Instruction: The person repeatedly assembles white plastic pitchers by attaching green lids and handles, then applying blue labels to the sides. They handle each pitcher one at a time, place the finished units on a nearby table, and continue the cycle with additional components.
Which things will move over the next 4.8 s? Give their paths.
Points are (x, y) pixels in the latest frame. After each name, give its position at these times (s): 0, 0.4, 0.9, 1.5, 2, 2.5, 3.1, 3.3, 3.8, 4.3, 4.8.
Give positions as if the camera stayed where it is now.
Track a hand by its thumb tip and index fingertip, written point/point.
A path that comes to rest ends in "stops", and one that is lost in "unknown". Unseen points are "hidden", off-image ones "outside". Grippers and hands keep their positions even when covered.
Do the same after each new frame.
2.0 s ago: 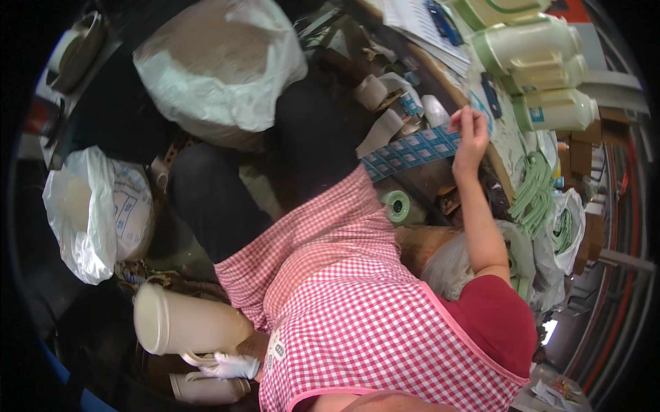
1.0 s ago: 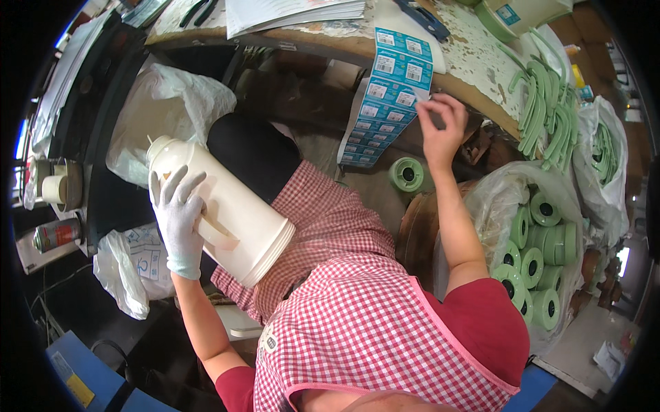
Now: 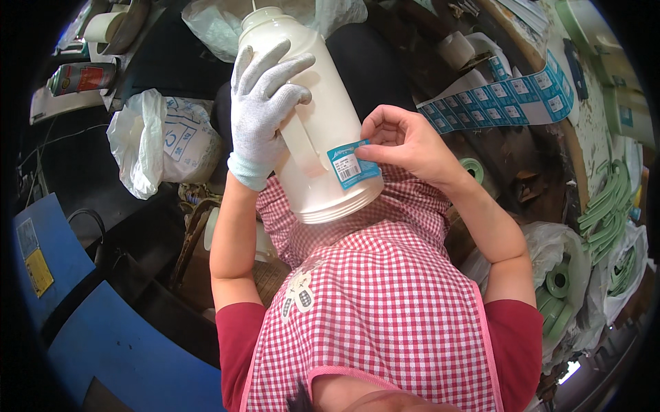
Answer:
white plastic pitcher: (318, 122) (313, 118) (287, 123) (363, 118) (104, 184) (136, 166) (180, 140) (190, 151) (201, 126) (286, 126) (305, 121)
blue barcode label: (353, 164) (345, 158) (362, 213) (290, 155) (174, 68) hidden hidden hidden hidden hidden hidden
translucent gasket ring: hidden hidden hidden hidden hidden hidden (323, 38) (219, 156) hidden hidden hidden
thin white plastic stick: (254, 5) (254, 3) (212, 3) outside hidden hidden hidden hidden hidden hidden hidden
left hand: (299, 102)/(300, 101) (296, 107)/(299, 106) (194, 39)/(220, 27) (327, 15)/outside (66, 325)/(36, 198) (153, 187)/(99, 184) (248, 150)/(146, 115) (268, 164)/(168, 115) (276, 165)/(180, 121) (119, 94)/(145, 78) (263, 16)/(244, 30)
right hand: (362, 157)/(366, 138) (366, 151)/(353, 170) (295, 189)/(297, 162) outside/(345, 3) outside (288, 1)/(286, 0) (329, 77)/(316, 41) (296, 172)/(212, 164) (328, 187)/(285, 190) outside outside

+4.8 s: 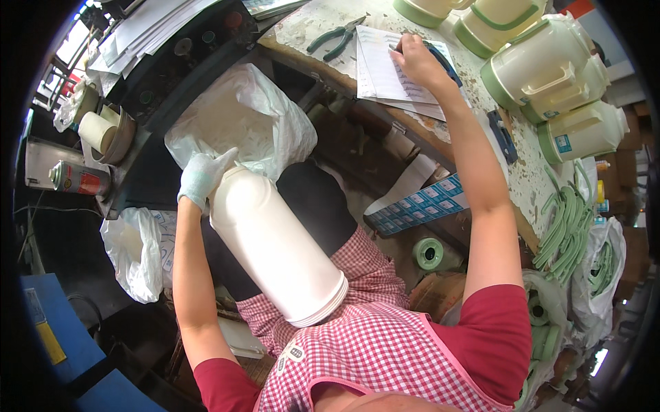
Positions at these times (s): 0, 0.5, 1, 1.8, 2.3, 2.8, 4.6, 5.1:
white plastic pitcher: (276, 245) (280, 247) (283, 246) (277, 246) (279, 247) (280, 243) (275, 164) (263, 153)
blue barcode label: hidden hidden hidden hidden hidden hidden (257, 222) (227, 221)
black utility knife: (404, 54) (397, 47) (398, 46) (292, 204) (304, 199) (419, 68) stops
left hand: (233, 152)/(218, 162) (230, 143)/(226, 166) (232, 142)/(229, 160) (240, 225)/(228, 198) (253, 226)/(229, 199) (223, 153)/(227, 151) unknown
right hand: (391, 49)/(403, 44) (390, 42)/(398, 43) (394, 40)/(402, 41) (276, 212)/(292, 207) (283, 208)/(310, 198) (389, 68)/(401, 51) (232, 76)/(231, 46) (218, 72)/(224, 64)

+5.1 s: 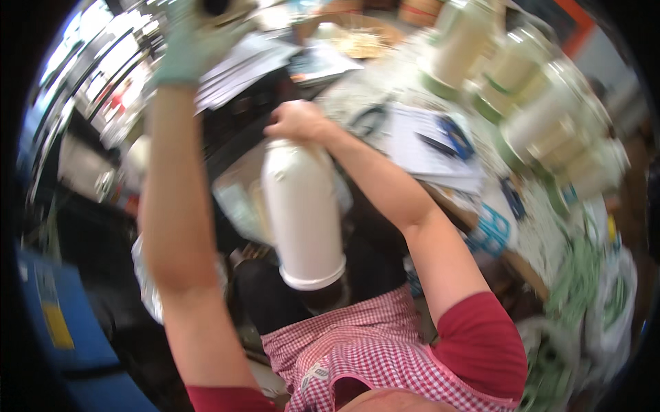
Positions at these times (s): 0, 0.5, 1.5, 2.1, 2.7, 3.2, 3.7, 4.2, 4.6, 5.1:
white plastic pitcher: (304, 211) (306, 208) (277, 277) (323, 326) (312, 343) (317, 339) (320, 322) (334, 308) (351, 282) (244, 300)
green round screw-on cap: hidden hidden (552, 357) (298, 238) (288, 272) (288, 274) (293, 252) (314, 226) (350, 199) (319, 277)
blue barcode label: (278, 266) (237, 252) hidden (272, 331) hidden hidden (284, 323) (303, 290) (333, 245) hidden
left hand: (260, 15)/outside (194, 209)/(183, 177) (210, 215)/(229, 208) (214, 269)/(247, 242) (277, 361)/(234, 267) (302, 333)/(246, 265) (298, 296)/(259, 240) (287, 225)/(282, 211) (333, 337)/(343, 319) (259, 271)/(262, 260)
right hand: (270, 133)/(275, 125) (449, 255)/(454, 243) (548, 341)/(564, 336) (363, 268)/(321, 198) (353, 298)/(309, 224) (329, 317)/(321, 246) (325, 296)/(320, 223) (313, 262)/(314, 215) (368, 230)/(385, 186) (594, 250)/(589, 255)

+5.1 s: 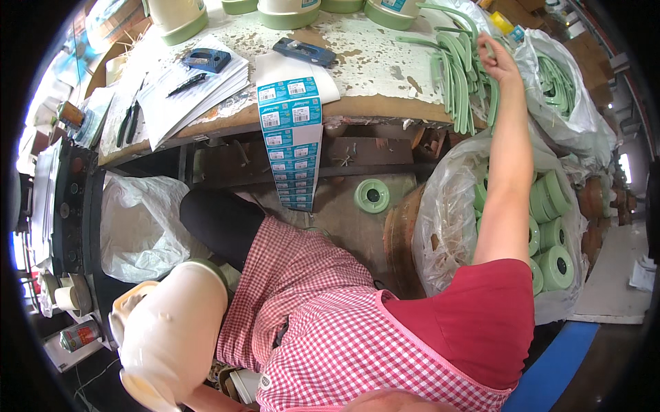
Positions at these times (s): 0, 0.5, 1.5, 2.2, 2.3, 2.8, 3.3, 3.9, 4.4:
white plastic pitcher: (173, 335) (192, 318) (202, 335) (202, 282) (193, 302) (172, 142) outside outside outside
white plastic pitcher: (245, 385) (245, 385) (245, 385) (245, 385) (245, 385) (245, 385) (182, 407) (160, 341) (187, 288)
green round screw-on cap: (209, 270) hidden hidden hidden hidden hidden (300, 9) (300, 19) (300, 19)
green U-shaped handle: (466, 23) (399, 37) (108, 278) (119, 273) (99, 289) (112, 237) hidden hidden hidden
left hand: (151, 309)/(150, 298) (140, 308)/(149, 300) (138, 357)/(148, 347) (142, 309)/(134, 294) (131, 319)/(121, 307) (191, 393)/(187, 392) outside (222, 366)/(211, 362) (205, 353)/(199, 327)
right hand: (482, 38)/(481, 47) (450, 20)/(456, 23) (128, 259)/(128, 269) (133, 231)/(132, 242) (113, 237)/(106, 270) (191, 63)/(182, 83) outside (324, 130)/(328, 134) (323, 93)/(324, 84)

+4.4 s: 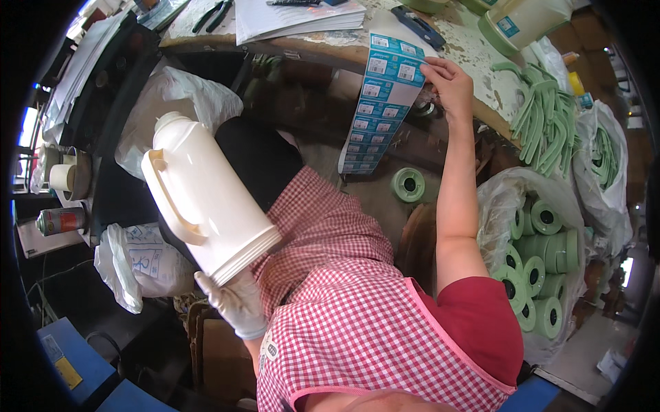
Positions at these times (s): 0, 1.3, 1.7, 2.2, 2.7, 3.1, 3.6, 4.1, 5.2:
white plastic pitcher: (211, 198) (225, 196) (219, 211) (217, 207) (237, 216) (231, 208) (234, 208) (238, 211) (223, 229)
blue barcode label: (408, 71) (250, 218) (267, 222) hidden hidden hidden hidden hidden hidden
strip of blue labels: (379, 105) (321, 121) stops
black utility knife: (294, 2) (294, 2) (294, 2) (291, 1) outside (206, 118) (222, 174) outside (278, 8)
small blue logo sticker: hidden hidden hidden hidden hidden (196, 139) (200, 195) (210, 197) hidden
thin white plastic stick: hidden (145, 145) (139, 140) (130, 131) (159, 144) (146, 144) (147, 147) (158, 140) hidden
left hand: (200, 278)/(204, 247) (226, 267)/(235, 244) (186, 307)/(225, 304) (130, 162)/(140, 149) (161, 155)/(168, 157) (169, 201)/(156, 184) (190, 202)/(161, 186) (162, 139)/(159, 159) (153, 261)/(135, 185)
right hand: (422, 68)/(424, 61) (255, 209)/(259, 190) (220, 181)/(226, 195) (287, 2)/outside outside (195, 109)/(216, 106) (208, 178)/(227, 161) (255, 9)/outside (96, 102)/(113, 112)

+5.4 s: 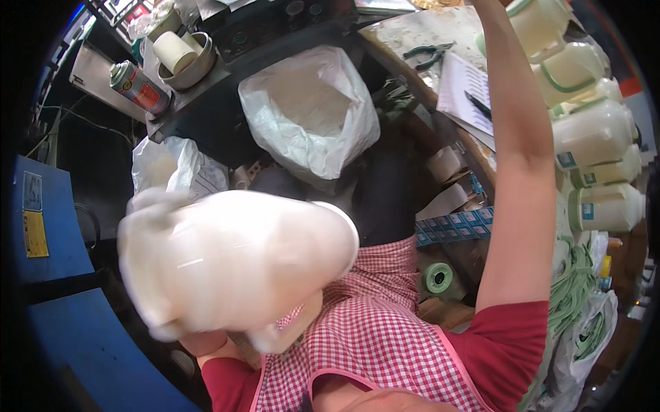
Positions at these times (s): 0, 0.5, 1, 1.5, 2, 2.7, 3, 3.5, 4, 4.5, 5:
white plastic pitcher: (242, 263) (193, 220) (259, 221) (257, 235) (264, 227) (264, 229) (267, 230) (111, 121) (451, 148) (329, 127) (302, 113)
blue barcode label: hidden (239, 194) hidden hidden hidden hidden hidden hidden (348, 172) (277, 143) (179, 108)
translucent gasket ring: hidden hidden (363, 131) (281, 246) (282, 237) hidden hidden hidden hidden hidden hidden
left hand: (194, 332)/(169, 202) (177, 256)/(137, 213) (287, 231)/(249, 189) (300, 252)/(269, 203) (301, 251)/(275, 198) (307, 258)/(283, 205) (294, 240)/(251, 173) (152, 262)/(151, 217) outside outside (256, 163)/(267, 149)
right hand: outside (322, 120)/(323, 119) (377, 152)/(372, 144) (303, 261)/(277, 251) (303, 252)/(300, 247) (300, 251)/(290, 245) (318, 271)/(291, 254) unknown

